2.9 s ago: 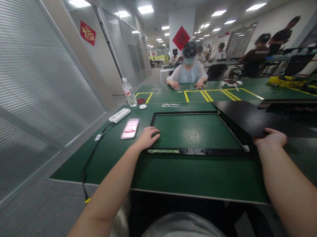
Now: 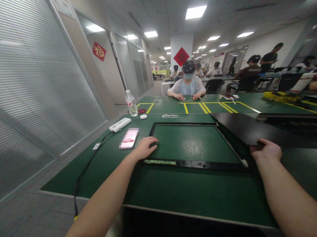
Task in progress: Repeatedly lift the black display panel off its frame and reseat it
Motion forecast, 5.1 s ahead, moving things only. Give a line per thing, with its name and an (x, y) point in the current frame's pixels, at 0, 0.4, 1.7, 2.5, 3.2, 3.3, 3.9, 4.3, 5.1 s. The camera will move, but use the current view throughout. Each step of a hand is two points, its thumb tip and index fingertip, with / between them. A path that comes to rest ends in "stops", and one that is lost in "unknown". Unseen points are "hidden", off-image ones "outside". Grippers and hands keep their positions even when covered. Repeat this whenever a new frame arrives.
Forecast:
black display panel: hidden (236, 122) (190, 133) (187, 134) (187, 135) (187, 136) (188, 137) stops
left hand: (156, 146)/(159, 143) (155, 139)/(156, 134) (149, 138)/(152, 129) (151, 141)/(152, 132) (153, 140)/(152, 132) (153, 141)/(152, 132) (154, 142)/(154, 134) (155, 143)/(155, 135) (153, 141)/(154, 135)

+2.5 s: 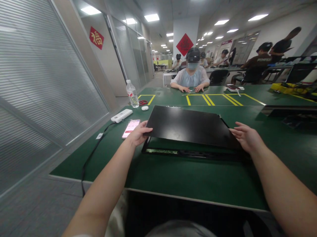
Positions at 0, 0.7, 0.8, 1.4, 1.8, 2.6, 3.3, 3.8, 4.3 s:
right hand: (234, 131)/(235, 123) (236, 127)/(233, 121) (237, 125)/(232, 122) (239, 126)/(233, 125) (236, 126)/(231, 127) (234, 129)/(230, 130) (232, 130)/(228, 132) (230, 131)/(228, 133) (231, 133)/(228, 133)

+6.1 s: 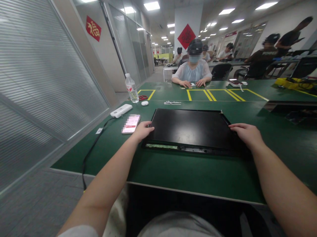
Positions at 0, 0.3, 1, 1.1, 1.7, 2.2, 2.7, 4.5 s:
left hand: (155, 129)/(156, 125) (155, 130)/(157, 129) (154, 131)/(155, 128) (154, 131)/(155, 127) (156, 133)/(156, 127) (151, 128)/(151, 124) (149, 129)/(151, 129) (153, 123)/(152, 122)

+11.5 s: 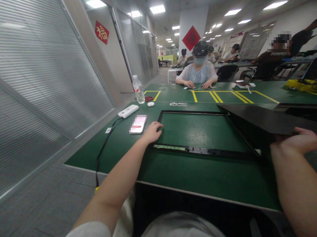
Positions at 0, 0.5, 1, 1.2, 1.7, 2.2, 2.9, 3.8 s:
black display panel: hidden hidden (265, 121) (265, 121) (264, 121) (249, 116) (230, 109) (198, 122)
left hand: (160, 131)/(163, 128) (156, 129)/(163, 127) (155, 130)/(163, 127) (155, 130)/(163, 127) (160, 131)/(164, 128) (160, 131)/(164, 128) (159, 124)/(161, 121) (150, 115)/(151, 113)

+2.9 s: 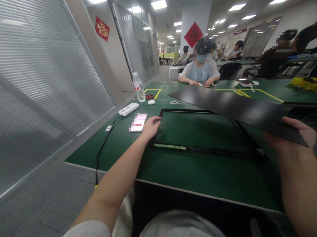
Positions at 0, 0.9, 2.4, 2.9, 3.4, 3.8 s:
black display panel: (233, 107) (199, 121) (199, 124) stops
left hand: (160, 123)/(162, 120) (150, 113)/(151, 111) (162, 119)/(160, 118) (163, 121)/(161, 119) stops
right hand: (279, 120)/(284, 117) (243, 128)/(236, 127) (248, 126)/(246, 127) (246, 128)/(245, 129) stops

